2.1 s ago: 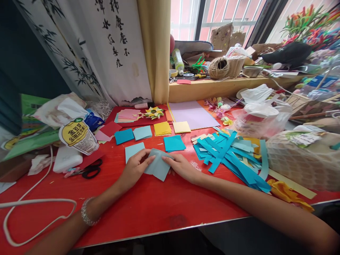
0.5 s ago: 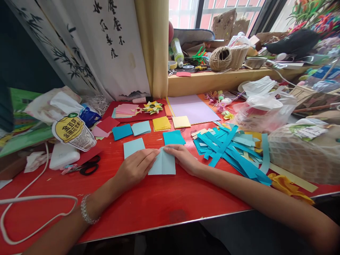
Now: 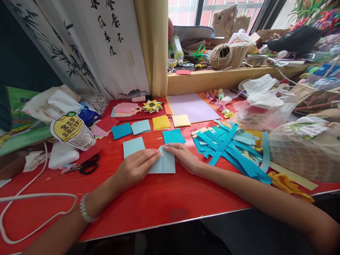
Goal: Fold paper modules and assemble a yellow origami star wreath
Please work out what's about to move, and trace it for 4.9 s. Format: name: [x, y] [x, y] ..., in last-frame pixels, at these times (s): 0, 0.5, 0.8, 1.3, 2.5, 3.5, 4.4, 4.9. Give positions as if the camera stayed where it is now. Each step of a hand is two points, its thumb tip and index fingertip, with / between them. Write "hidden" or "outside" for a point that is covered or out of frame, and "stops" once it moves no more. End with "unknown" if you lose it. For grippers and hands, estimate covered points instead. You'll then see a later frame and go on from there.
light blue origami paper: [163, 162] [164, 163] [164, 163] [164, 163] [167, 170] [161, 159] [158, 160] [159, 162]
left hand: [153, 162]/[164, 156] [153, 164]/[164, 159] [153, 164]/[165, 159] [153, 164]/[164, 159] [161, 159]/[155, 167] [156, 153]/[152, 161] stops
right hand: [163, 147]/[158, 150] [163, 147]/[159, 151] [163, 147]/[161, 152] [163, 148]/[162, 153] [162, 152]/[161, 158] [164, 148]/[160, 150] [164, 144]/[156, 146] [160, 151]/[154, 152]

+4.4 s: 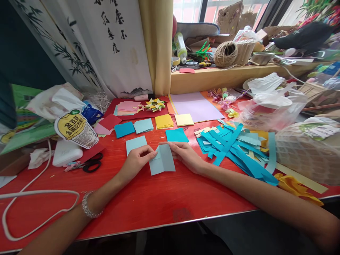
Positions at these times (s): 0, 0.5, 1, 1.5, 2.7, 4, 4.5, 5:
light blue origami paper: [162, 159] [163, 161] [163, 161] [162, 162] [163, 162] [163, 172] [166, 158] [166, 154]
right hand: [169, 143]/[160, 145] [164, 151]/[158, 151] [165, 153]/[168, 146] [165, 151]/[165, 149] [164, 153]/[163, 149] [162, 161]/[159, 154] [168, 144]/[171, 149] [168, 144]/[166, 147]

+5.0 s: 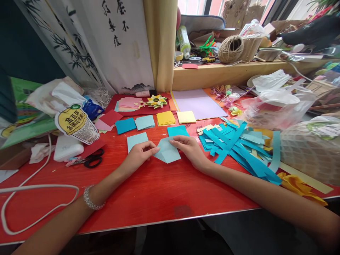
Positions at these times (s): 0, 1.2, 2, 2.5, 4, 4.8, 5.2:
light blue origami paper: [167, 151] [166, 158] [165, 159] [167, 159] [168, 166] [165, 139] [161, 145]
left hand: [161, 148]/[157, 154] [161, 150]/[157, 157] [162, 150]/[159, 156] [163, 150]/[159, 155] [162, 150]/[160, 156] [156, 143]/[154, 146] [158, 144]/[156, 147]
right hand: [170, 141]/[167, 144] [167, 147]/[162, 137] [165, 153]/[162, 155] [165, 153]/[162, 155] [163, 154]/[173, 161] [167, 145]/[168, 150] [167, 146]/[168, 152]

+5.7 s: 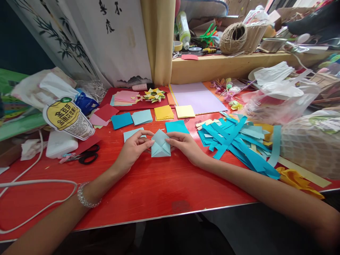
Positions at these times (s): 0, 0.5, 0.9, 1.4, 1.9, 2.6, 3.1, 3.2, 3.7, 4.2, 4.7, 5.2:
light blue origami paper: [160, 145] [163, 147] [163, 146] [161, 150] [162, 151] [163, 151] [164, 149] [163, 149] [165, 154] stops
left hand: [155, 141]/[154, 135] [155, 141]/[158, 138] [155, 139]/[157, 140] [158, 142]/[157, 141] [159, 144]/[159, 143] [156, 141]/[155, 148] [159, 146]/[157, 150] [159, 146]/[157, 150] [161, 149]/[157, 153] [161, 150]/[159, 152] [160, 144]/[158, 152] [160, 147]/[159, 151]
right hand: [166, 139]/[162, 139] [169, 138]/[163, 135] [170, 139]/[162, 138] [168, 141]/[163, 143] [165, 141]/[163, 147] [166, 141]/[165, 147] [166, 140]/[165, 143] [166, 140]/[163, 143] [164, 145]/[160, 145] [165, 146]/[161, 146] [164, 147]/[160, 147] [165, 143]/[160, 146]

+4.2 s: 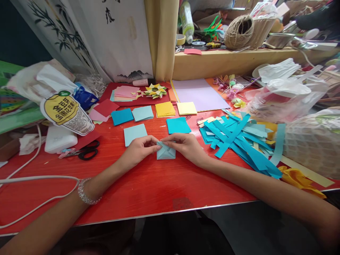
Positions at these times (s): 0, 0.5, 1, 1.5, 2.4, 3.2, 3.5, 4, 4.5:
light blue origami paper: [166, 151] [166, 152] [166, 150] [167, 155] [166, 159] [166, 160] [166, 160] [163, 154] [164, 141]
left hand: [162, 147]/[159, 148] [161, 141]/[159, 148] [161, 144]/[160, 148] [163, 146]/[162, 149] [163, 146]/[162, 151] [164, 146]/[162, 151] [163, 143]/[161, 152] [160, 141]/[157, 146] [159, 139]/[156, 141]
right hand: [166, 142]/[162, 143] [166, 144]/[161, 144] [166, 140]/[161, 142] [165, 142]/[164, 151] [164, 150]/[165, 154] [162, 151]/[172, 156] [162, 151]/[169, 157] [162, 144]/[169, 152] [166, 138]/[167, 141]

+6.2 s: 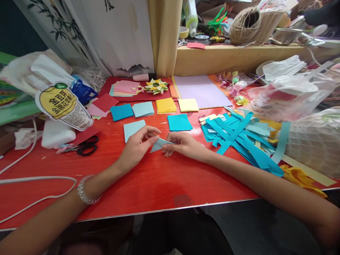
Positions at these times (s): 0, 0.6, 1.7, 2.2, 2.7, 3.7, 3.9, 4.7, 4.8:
light blue origami paper: [160, 145] [162, 137] [163, 134] [163, 134] [163, 138] [163, 141] [162, 144] stops
left hand: [159, 137]/[160, 135] [161, 139]/[160, 135] [159, 136]/[162, 134] [159, 136]/[162, 137] [162, 141]/[160, 141] [162, 142]/[162, 146] [164, 145]/[161, 145] [163, 140]/[159, 147] [163, 139]/[159, 148]
right hand: [162, 145]/[166, 147] [166, 136]/[167, 140] [169, 135]/[167, 134] [169, 134]/[166, 134] [165, 138]/[169, 136] [165, 139]/[165, 143] [164, 140]/[165, 143] [163, 149]/[169, 159] [164, 150]/[170, 160]

